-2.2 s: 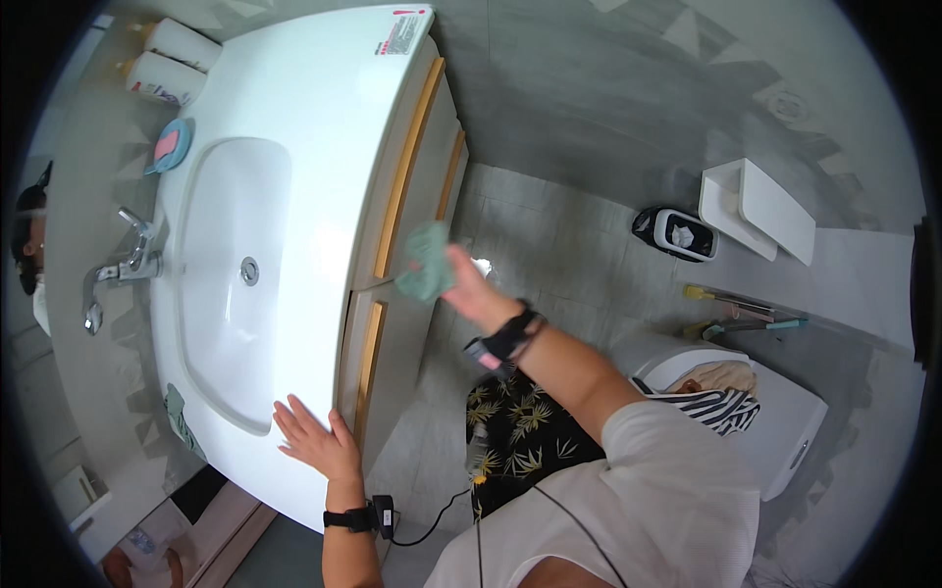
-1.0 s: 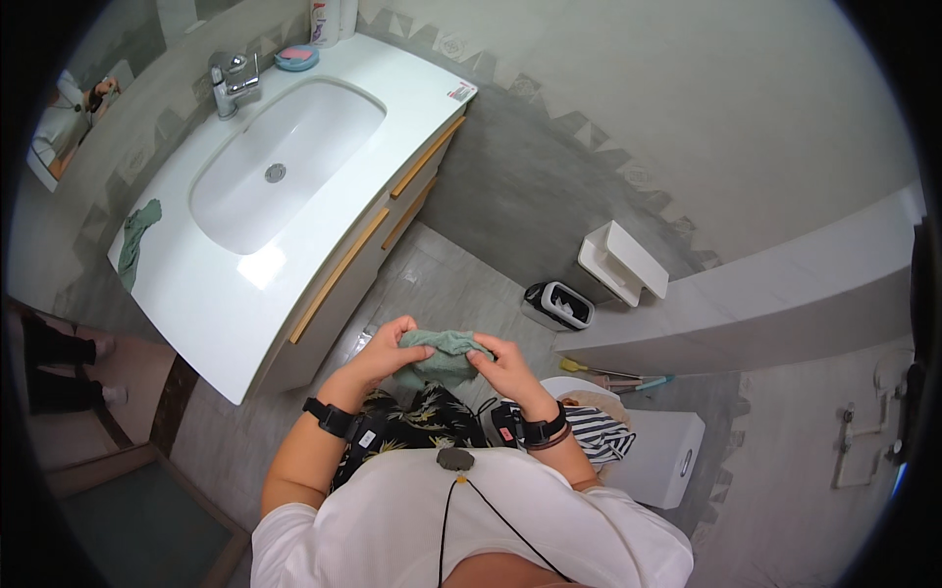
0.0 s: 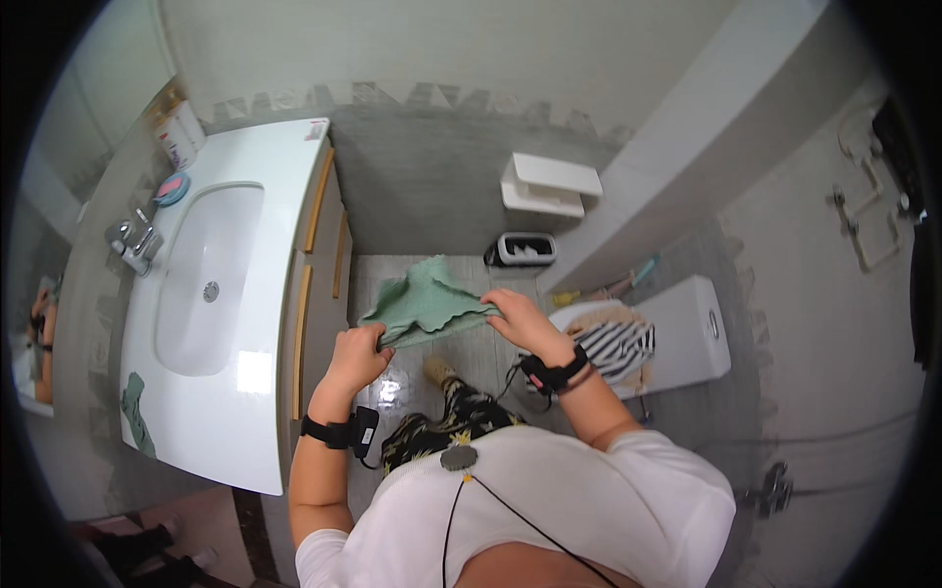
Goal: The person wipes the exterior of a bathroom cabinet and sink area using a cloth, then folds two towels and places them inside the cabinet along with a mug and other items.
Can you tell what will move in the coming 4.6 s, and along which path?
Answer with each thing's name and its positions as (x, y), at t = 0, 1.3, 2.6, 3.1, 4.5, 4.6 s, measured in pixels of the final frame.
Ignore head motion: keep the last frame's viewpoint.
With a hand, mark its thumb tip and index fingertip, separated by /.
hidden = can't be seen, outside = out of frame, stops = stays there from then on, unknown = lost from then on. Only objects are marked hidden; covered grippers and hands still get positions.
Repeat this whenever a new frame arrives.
green cleaning cloth: (427, 304) (585, 230) (203, 384) (233, 378) stops
grey and white striped towel: (615, 348) (615, 348) (615, 348) (587, 363) (574, 431) (584, 446)
left hand: (388, 357)/(383, 341) (443, 343)/(439, 327) (211, 406)/(188, 390) (376, 424)/(365, 409) (509, 431)/(522, 423) (515, 437)/(520, 431)
right hand: (494, 321)/(491, 303) (593, 219)/(576, 214) (592, 380)/(588, 383) (611, 370)/(617, 391) (630, 413)/(600, 414) (637, 405)/(609, 405)

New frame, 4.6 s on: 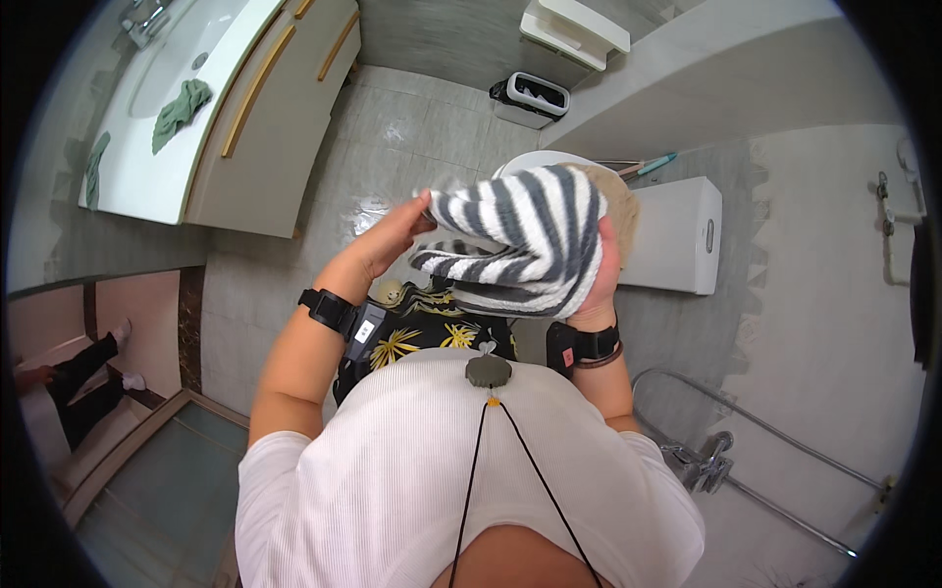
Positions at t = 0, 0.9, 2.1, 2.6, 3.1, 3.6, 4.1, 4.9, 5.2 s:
grey and white striped towel: (515, 240) (463, 201) (392, 211) (466, 251) (450, 168) (410, 142) (370, 131) (375, 192) (347, 233)
left hand: (432, 193)/(448, 205) (347, 142)/(369, 156) (456, 244)/(473, 219) (413, 217)/(421, 222) (332, 156)/(333, 169) (252, 118)/(275, 122) (195, 130)/(215, 125) (258, 271)/(264, 265) (272, 301)/(270, 293)
right hand: (600, 217)/(563, 196) (606, 210)/(597, 171) (460, 205)/(451, 175) (544, 211)/(540, 195) (602, 184)/(601, 167) (578, 106)/(577, 87) (521, 69)/(508, 49) (446, 79)/(428, 57) (437, 106)/(423, 103)

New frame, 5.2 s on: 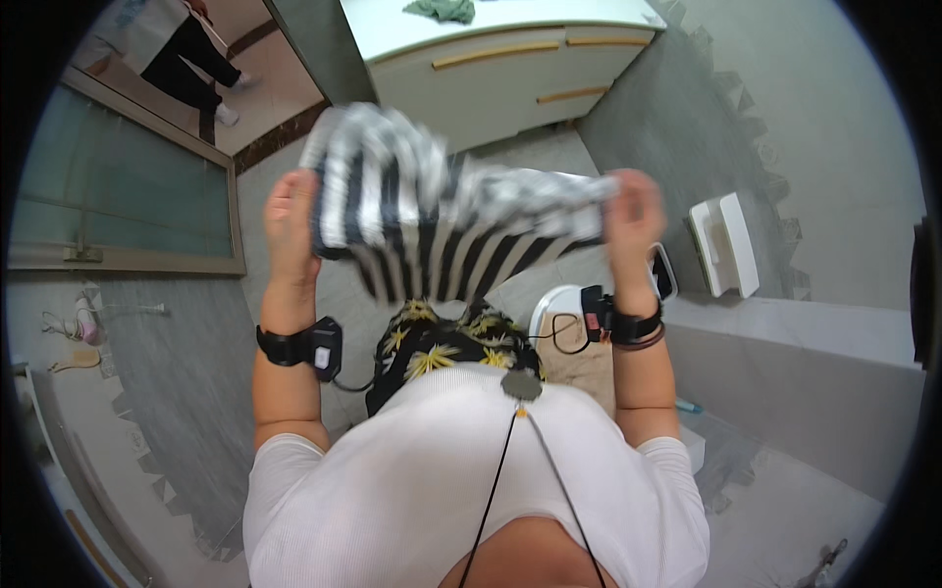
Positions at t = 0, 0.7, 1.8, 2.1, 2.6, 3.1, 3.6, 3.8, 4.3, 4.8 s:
grey and white striped towel: (442, 210) (421, 271) (452, 217) (483, 186) (475, 192) (407, 181) (378, 143) (370, 121) (372, 101) (390, 119)
left hand: (351, 192)/(355, 187) (347, 236)/(344, 238) (362, 186)/(367, 196) (364, 166)/(373, 175) (335, 149)/(347, 154) (302, 162)/(308, 156) (245, 174)/(263, 157) (245, 173)/(258, 152) (251, 163)/(239, 149) (308, 113)/(305, 120)
right hand: (580, 205)/(575, 193) (518, 236)/(509, 224) (534, 233)/(526, 217) (551, 216)/(546, 201) (619, 158)/(615, 146) (524, 182)/(517, 177) (484, 65)/(470, 48) (479, 45)/(471, 35) (498, 23)/(488, 15) (453, 65)/(454, 76)

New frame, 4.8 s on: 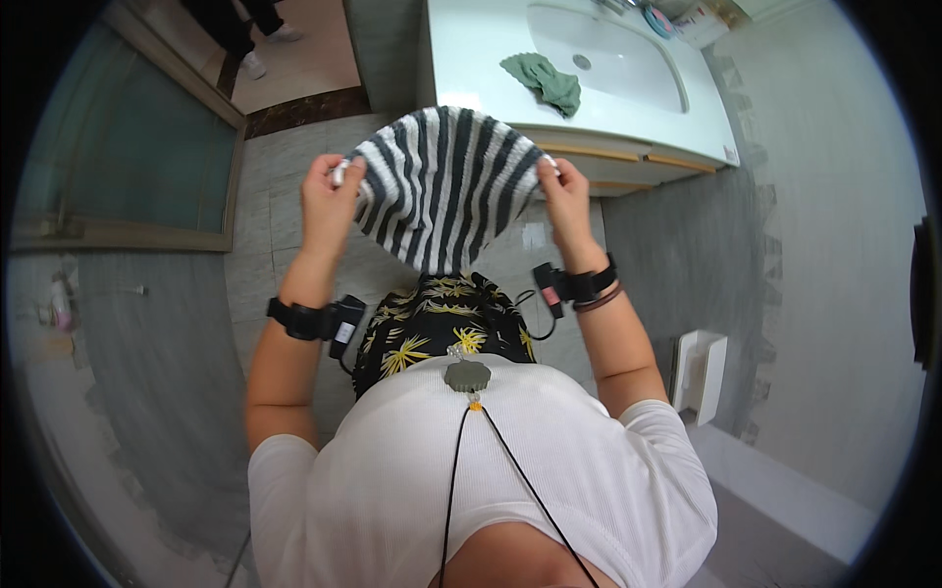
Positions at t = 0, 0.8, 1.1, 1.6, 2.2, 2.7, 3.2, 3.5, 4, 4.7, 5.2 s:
grey and white striped towel: (446, 185) (520, 343) (521, 370) (480, 316) (542, 388) (566, 409) stops
beige towel with bear patch: (533, 467) (533, 467) (533, 467) (539, 404) (468, 511) (484, 485) (485, 375) (430, 339) (394, 292) (363, 302) (317, 340)
left hand: (364, 163)/(357, 165) (490, 361)/(526, 258) (475, 352)/(491, 335) (449, 311)/(455, 296) (527, 380)/(532, 371) (526, 419)/(510, 407) (450, 309)/(459, 311) (385, 234)/(397, 215) (402, 231)/(430, 222) (315, 166)/(352, 173) (367, 245)/(397, 217)
right hand: (538, 163)/(532, 172) (550, 365)/(539, 344) (568, 390)/(554, 367) (534, 401)/(545, 423) (505, 568)/(499, 549) (506, 544)/(508, 518) (533, 436)/(521, 408) (520, 393)/(503, 366) (391, 372)/(469, 329) (497, 371)/(523, 339) (426, 315)/(408, 298)

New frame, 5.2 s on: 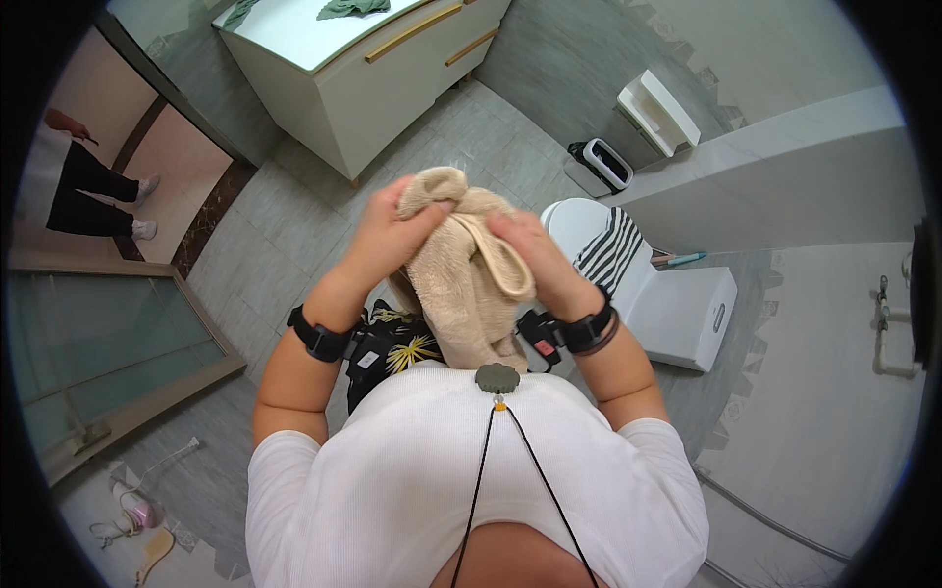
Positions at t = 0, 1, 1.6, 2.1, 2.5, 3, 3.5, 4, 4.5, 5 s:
beige towel with bear patch: (464, 272) (400, 276) (419, 281) (466, 209) (444, 203) (407, 202) (398, 245) (491, 246) (452, 196) (432, 222)
left hand: (427, 201)/(429, 170) (378, 268)/(403, 200) (356, 243)/(304, 244) (254, 160)/(285, 140) (152, 167)/(152, 140) (75, 216)/(66, 210) (143, 257)/(145, 244) (449, 299)/(463, 276) (187, 178)/(167, 152) (206, 216)/(204, 189)
right hand: (504, 212)/(478, 219) (431, 276)/(413, 242) (553, 309)/(576, 292) (712, 202)/(701, 177) (775, 218)/(772, 191) (795, 213)/(793, 194) (672, 226)/(663, 219) (664, 161)/(635, 147) (714, 213)/(718, 189) (627, 180)/(631, 184)

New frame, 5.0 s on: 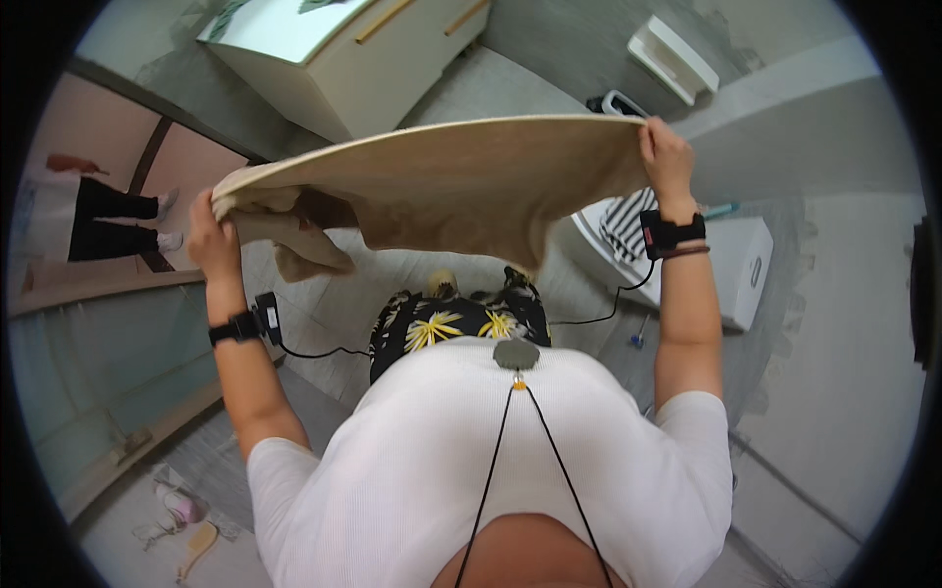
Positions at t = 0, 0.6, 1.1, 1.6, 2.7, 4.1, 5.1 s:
beige towel with bear patch: (442, 184) (398, 137) (385, 172) (352, 133) (389, 171) (499, 169) (341, 114)
left hand: (220, 210)/(215, 184) (213, 211)/(219, 186) (244, 199)/(252, 179) (140, 241)/(133, 219) (193, 237)/(191, 233) (378, 133)/(387, 120) unknown
right hand: (641, 126)/(646, 130) (635, 38)/(609, 32) (470, 74)/(467, 73) (575, 1)/outside (550, 81)/(548, 83) (576, 108)/(542, 93) (594, 42)/(595, 9)

